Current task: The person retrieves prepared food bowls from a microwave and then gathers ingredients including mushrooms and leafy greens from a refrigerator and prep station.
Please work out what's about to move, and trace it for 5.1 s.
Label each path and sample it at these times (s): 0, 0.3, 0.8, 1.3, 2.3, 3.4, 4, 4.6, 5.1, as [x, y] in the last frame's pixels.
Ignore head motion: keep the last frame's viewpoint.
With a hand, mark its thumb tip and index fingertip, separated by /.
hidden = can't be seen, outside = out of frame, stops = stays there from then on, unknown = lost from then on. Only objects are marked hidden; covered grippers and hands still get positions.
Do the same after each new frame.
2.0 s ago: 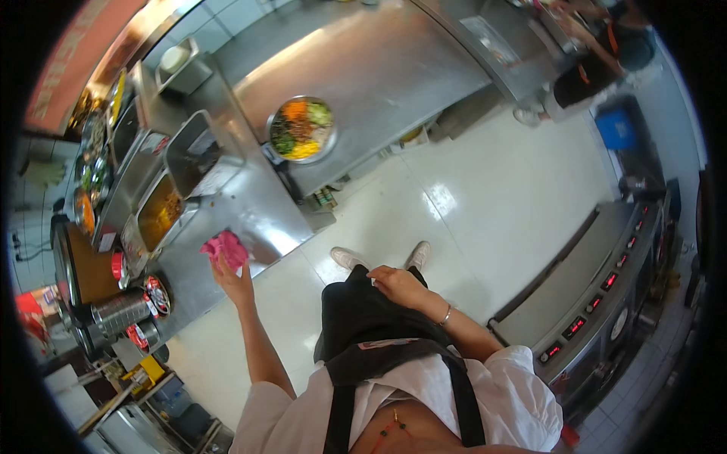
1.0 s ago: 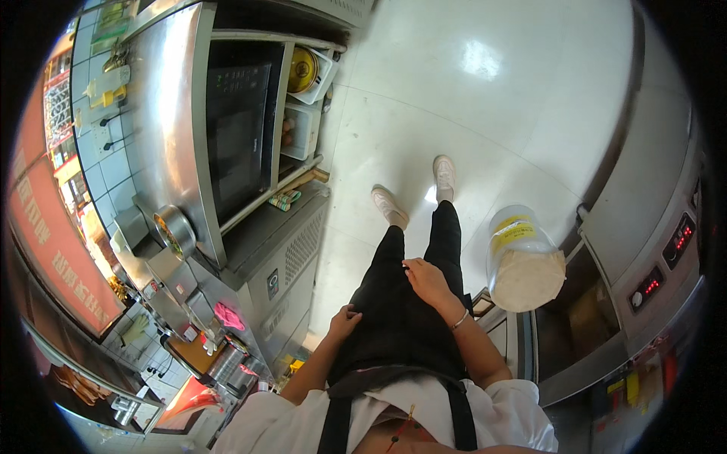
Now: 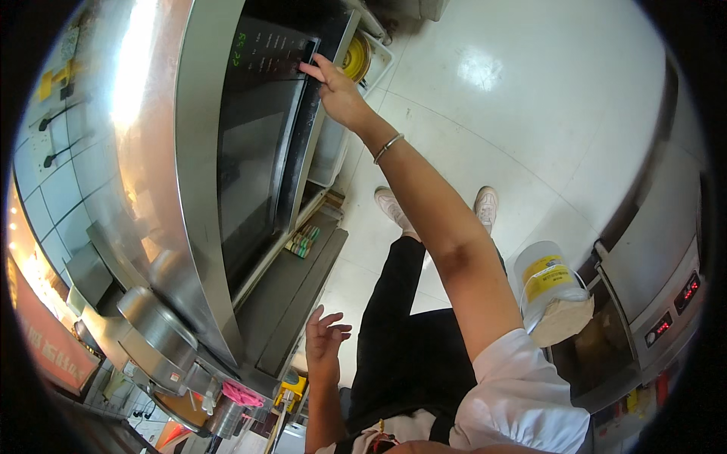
microwave door: [257, 170] [296, 209] [314, 298] [336, 314] stops
steel bowl of bibimbap: hidden [232, 145] [248, 150] [267, 156] [483, 212] hidden hidden hidden hidden
steel bowl of bibimbap: hidden hidden hidden hidden hidden [73, 308] [60, 239] [41, 264] [41, 264]
left hand: [339, 329]/[324, 307] [328, 342]/[314, 309] [347, 330]/[333, 314] [271, 272]/[265, 257] [208, 174]/[220, 163] [133, 291]/[132, 257] [77, 226]/[87, 216] [61, 248]/[63, 241] [135, 430]/[133, 424]
right hand: [327, 87]/[316, 54] [347, 121]/[338, 126] [240, 164]/[258, 126] [300, 163]/[312, 125] [515, 243]/[519, 208] unknown

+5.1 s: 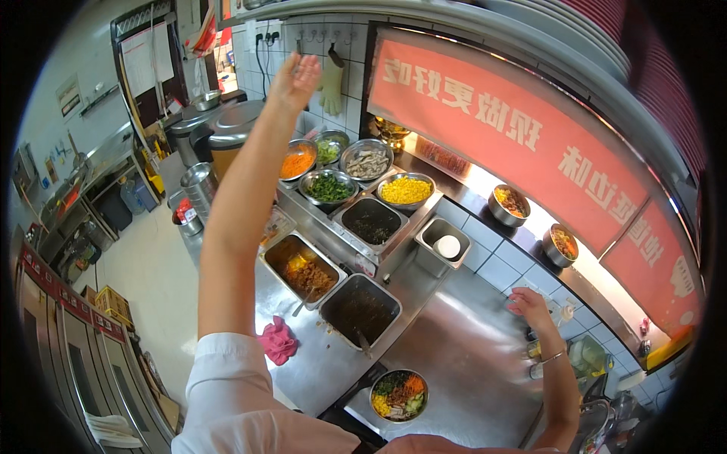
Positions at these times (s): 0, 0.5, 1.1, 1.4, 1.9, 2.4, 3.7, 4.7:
paper order ticket: hidden hidden outside outside [371, 232] [451, 296] [479, 273] [520, 245]
left hand: [293, 53]/[299, 58] [274, 26]/[264, 25] outside outside [356, 234]/[378, 224] [428, 299]/[445, 282] [448, 286]/[452, 260] [307, 369]/[312, 352]
right hand: [516, 299]/[514, 292] [471, 339]/[466, 326] [416, 347]/[423, 331] [382, 343]/[389, 329] [378, 271]/[386, 250] [472, 299]/[462, 291] [490, 277]/[488, 269] [515, 277]/[517, 277]

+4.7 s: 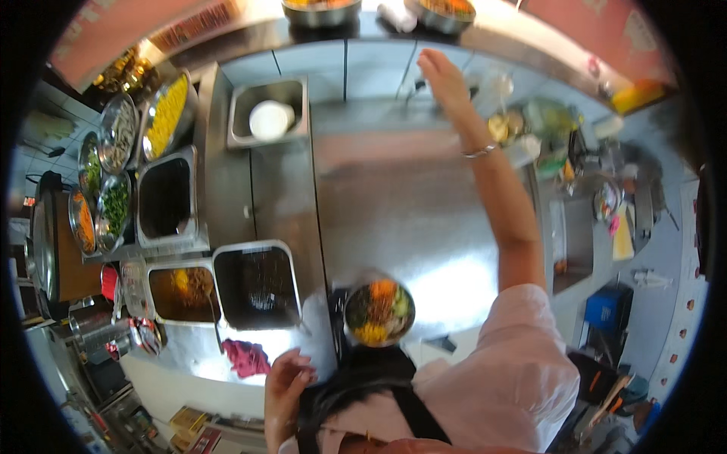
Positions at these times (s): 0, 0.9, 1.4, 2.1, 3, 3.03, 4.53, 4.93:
microwave door: [437, 343] [437, 343] [437, 343] [437, 343] [376, 323] [387, 320] [392, 259] hidden
steel bowl of bibimbap: [379, 311] [365, 262] [455, 310] [444, 295] hidden hidden hidden hidden
left hand: [309, 374]/[296, 350] [312, 265]/[315, 254] [414, 322]/[420, 315] [364, 371]/[364, 368] [337, 348]/[335, 338] [347, 342]/[344, 333] [377, 313]/[378, 288] [374, 361]/[375, 359]
right hand: [421, 59]/[422, 55] [380, 287]/[396, 259] [452, 332]/[468, 308] [442, 303]/[451, 283] [355, 215]/[359, 203] [369, 229]/[373, 219] [436, 251]/[447, 243] [416, 298]/[419, 295]

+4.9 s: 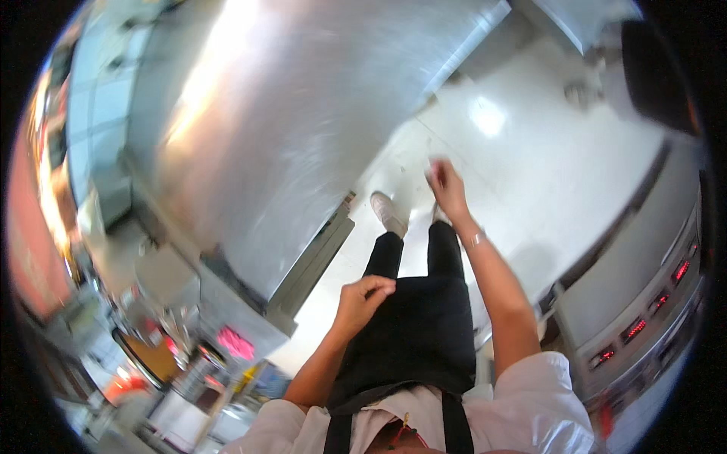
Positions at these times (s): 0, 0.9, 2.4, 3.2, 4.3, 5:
steel bowl of leafy greens: hidden [116, 288] [128, 273] [247, 336] [210, 348] [210, 348]
left hand: [387, 289]/[390, 286] [372, 367]/[371, 366] [238, 354]/[238, 352] [245, 360]/[244, 356] [263, 358]/[263, 356] [285, 367]/[285, 364]
right hand: [430, 170]/[434, 164] [342, 342]/[329, 339] [141, 239]/[147, 237] [279, 316]/[283, 314] [88, 188]/[89, 181] [282, 357]/[272, 350]

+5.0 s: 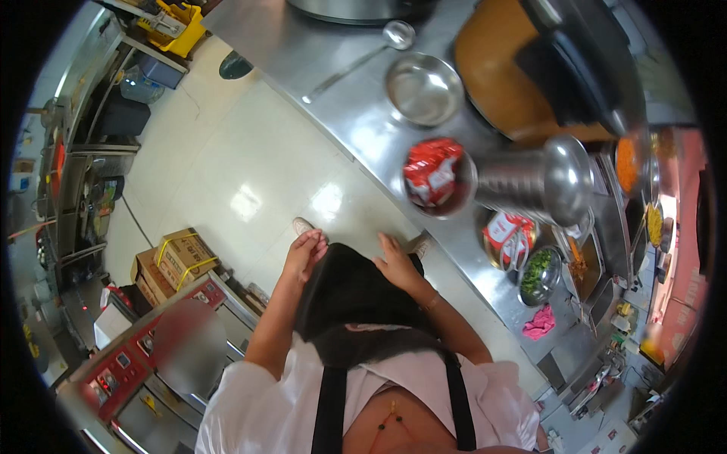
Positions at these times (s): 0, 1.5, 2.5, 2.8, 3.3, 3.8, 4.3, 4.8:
refrigerator door: hidden [204, 163] [227, 119] [226, 125] [225, 88] stops
gold bowl of sliced green vegetables: hidden [387, 100] [306, 182] [301, 127] [368, 54] hidden hidden hidden
stack of metal trays: hidden [357, 97] [357, 97] [357, 97] [357, 97] [357, 93] [352, 85] [377, 81]
left hand: [314, 233]/[317, 231] [175, 232]/[151, 220] [198, 206]/[176, 196] [202, 207]/[180, 198] [256, 176]/[245, 165] [347, 96]/[349, 101] [349, 90]/[349, 93] [351, 66]/[354, 65]
right hand: [377, 255]/[381, 233] [393, 122]/[392, 122] [328, 205]/[332, 199] [336, 159]/[337, 152] [323, 160]/[322, 154] [389, 130]/[395, 132] [379, 119]/[381, 119] [380, 108]/[389, 99]

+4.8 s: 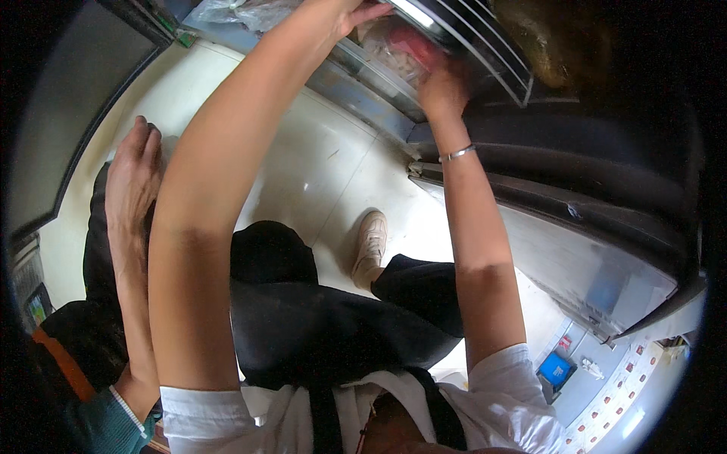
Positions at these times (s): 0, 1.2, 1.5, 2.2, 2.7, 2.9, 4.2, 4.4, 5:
stack of metal trays: [437, 17] outside outside outside outside outside [370, 7] [381, 37] [459, 42]
plastic bag of leafy greens: hidden hidden [426, 61] [398, 63] [401, 57] [406, 54] [353, 225] [364, 215] [459, 333]
left hand: outside outside outside outside outside outside [363, 18]/[364, 22] [391, 55]/[388, 59] [356, 287]/[336, 197]
right hand: [422, 72]/[435, 53] [443, 11]/outside outside [406, 28]/[429, 18] [403, 67]/[424, 58] [422, 49]/[424, 54] [388, 236]/[385, 220] [399, 245]/[395, 230] [489, 354]/[481, 335]

